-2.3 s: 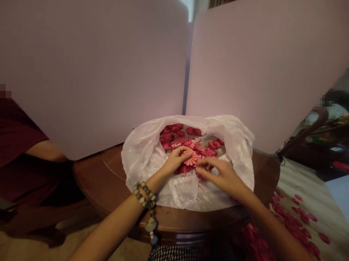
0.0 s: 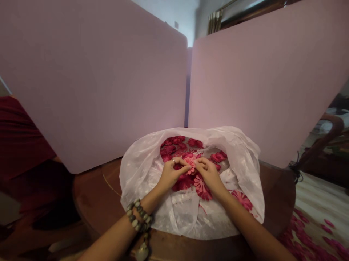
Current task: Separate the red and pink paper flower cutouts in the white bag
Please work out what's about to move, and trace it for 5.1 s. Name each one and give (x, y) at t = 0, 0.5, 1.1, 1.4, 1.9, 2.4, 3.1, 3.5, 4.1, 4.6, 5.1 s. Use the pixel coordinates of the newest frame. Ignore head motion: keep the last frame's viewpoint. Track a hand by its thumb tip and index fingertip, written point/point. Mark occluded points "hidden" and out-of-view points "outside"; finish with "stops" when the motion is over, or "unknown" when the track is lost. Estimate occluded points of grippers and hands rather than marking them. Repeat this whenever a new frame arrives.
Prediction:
stack of pink paper flowers: (191, 165) (191, 162) (192, 159) (192, 162) (195, 168) (197, 169) (197, 169) (196, 164) (199, 169) (199, 174) (200, 172)
pink paper flower: hidden hidden hidden hidden hidden hidden (184, 161) (181, 163) (189, 171) (185, 172) (181, 173)
left hand: (192, 167)/(188, 170) (184, 158)/(180, 162) (187, 165)/(187, 161) (188, 163)/(184, 157) (194, 169)/(193, 164) (194, 168)/(193, 164) (187, 159)/(184, 166) (185, 157)/(177, 173) (191, 163)/(187, 168) (196, 169)/(191, 174) (185, 158)/(186, 158)
right hand: (193, 161)/(194, 167) (195, 161)/(197, 161) (194, 162)/(195, 162) (192, 166)/(192, 162) (194, 162)/(200, 171) (192, 162)/(194, 170) (189, 166)/(194, 169) (194, 162)/(194, 159) (195, 158)/(199, 169) (194, 162)/(200, 173) (194, 162)/(198, 172)

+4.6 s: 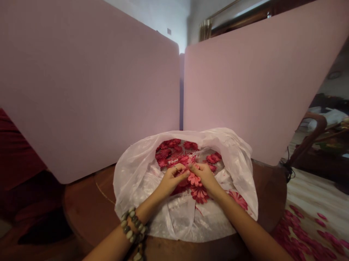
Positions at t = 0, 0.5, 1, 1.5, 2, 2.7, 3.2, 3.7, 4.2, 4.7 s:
stack of pink paper flowers: (194, 176) (195, 174) (192, 169) (195, 167) (193, 173) (191, 170) (190, 174) (188, 174) (190, 175) (189, 177)
left hand: (191, 172)/(186, 177) (179, 161)/(181, 162) (178, 160)/(178, 158) (178, 163)/(177, 158) (184, 167)/(183, 169) (182, 167)/(185, 166) (185, 167)/(182, 169) (183, 165)/(177, 173) (185, 166)/(184, 170) (185, 166)/(173, 179)
right hand: (188, 164)/(196, 175) (189, 165)/(193, 174) (190, 164)/(191, 164) (190, 162)/(196, 170) (189, 161)/(194, 173) (186, 165)/(188, 168) (188, 162)/(188, 171) (183, 170)/(184, 172) (184, 171)/(189, 170) (184, 169)/(183, 171)

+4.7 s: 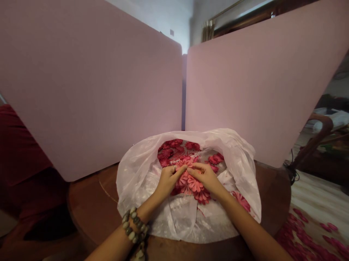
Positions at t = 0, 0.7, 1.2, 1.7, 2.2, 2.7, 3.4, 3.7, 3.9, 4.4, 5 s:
stack of pink paper flowers: (191, 177) (193, 172) (191, 174) (195, 172) (196, 164) (196, 174) (189, 171) (189, 171) (189, 172) (189, 179) (189, 175)
left hand: (187, 166)/(175, 179) (183, 165)/(185, 164) (183, 164)/(175, 176) (186, 165)/(174, 177) (181, 166)/(178, 160) (188, 168)/(191, 173) (181, 164)/(180, 165) (178, 163)/(177, 166) stops
right hand: (186, 169)/(185, 171) (190, 167)/(195, 175) (187, 168)/(187, 166) (193, 164)/(192, 167) (194, 164)/(194, 159) (190, 163)/(198, 175) (185, 177)/(184, 167) (186, 177)/(184, 168) (187, 177)/(185, 169) (192, 187)/(191, 183) (186, 180)/(193, 180)

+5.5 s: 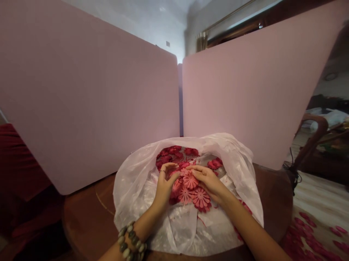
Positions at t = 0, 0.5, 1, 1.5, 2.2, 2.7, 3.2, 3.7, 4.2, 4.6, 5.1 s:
stack of pink paper flowers: (190, 178) (192, 181) (191, 179) (187, 178) (184, 181) (184, 179) (189, 175) (191, 176) (188, 173) (190, 168) (186, 171)
left hand: (180, 172)/(175, 167) (186, 174)/(185, 175) (190, 176)/(187, 185) (182, 174)/(181, 181) (176, 173)/(176, 179) (170, 171)/(169, 174) (178, 171)/(175, 169) (186, 174)/(183, 181) (176, 168)/(174, 167) (186, 172)/(183, 181) (188, 173)/(186, 180)
right hand: (190, 173)/(187, 170) (185, 180)/(186, 178) (188, 170)/(191, 180) (184, 177)/(187, 179) (183, 180)/(192, 180) (184, 182)/(193, 183) (187, 177)/(188, 171) (189, 168)/(193, 180) (193, 172)/(192, 164) (193, 170)/(194, 163) (188, 173)/(186, 173)

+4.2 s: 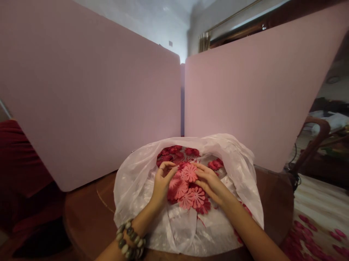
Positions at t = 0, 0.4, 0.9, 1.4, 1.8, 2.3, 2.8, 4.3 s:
stack of pink paper flowers: (189, 173) (191, 168) (188, 171) (188, 175) (188, 176) (198, 165) (191, 174) (188, 177)
pale pink paper flower: hidden hidden hidden hidden hidden (182, 173) (179, 219) (179, 219)
left hand: (177, 168)/(175, 167) (188, 172)/(184, 181) (189, 173)/(187, 180) (189, 175)/(189, 181) (187, 176)/(186, 181) (175, 173)/(173, 180) (193, 179)/(188, 183) (189, 180)/(185, 183)
right hand: (195, 173)/(193, 164) (194, 170)/(195, 163) (189, 173)/(187, 173) (190, 173)/(186, 177) (191, 171)/(193, 180) (204, 161)/(204, 169) (194, 167)/(196, 174) (189, 174)/(191, 178)

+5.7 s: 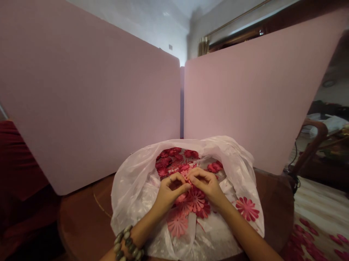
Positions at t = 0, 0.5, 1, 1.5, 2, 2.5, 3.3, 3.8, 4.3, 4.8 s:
stack of pink paper flowers: (190, 178) (190, 177) (190, 177) (189, 177) (201, 168) (190, 179) (188, 177) (196, 173) (201, 167) (201, 168)
left hand: (191, 185)/(184, 187) (189, 184)/(183, 187) (189, 180)/(185, 185) (187, 180)/(187, 185) (181, 179)/(176, 179) (190, 181)/(186, 183) (189, 180)/(186, 183) (183, 178)/(181, 181) (179, 177)/(173, 183) (185, 175)/(181, 184)
right hand: (190, 178)/(189, 182) (189, 179)/(188, 182) (190, 177)/(189, 181) (188, 176)/(187, 179) (209, 162)/(206, 167) (193, 175)/(191, 186) (190, 179)/(184, 184) (203, 164)/(203, 174) (208, 161)/(207, 170) (208, 161)/(207, 170)

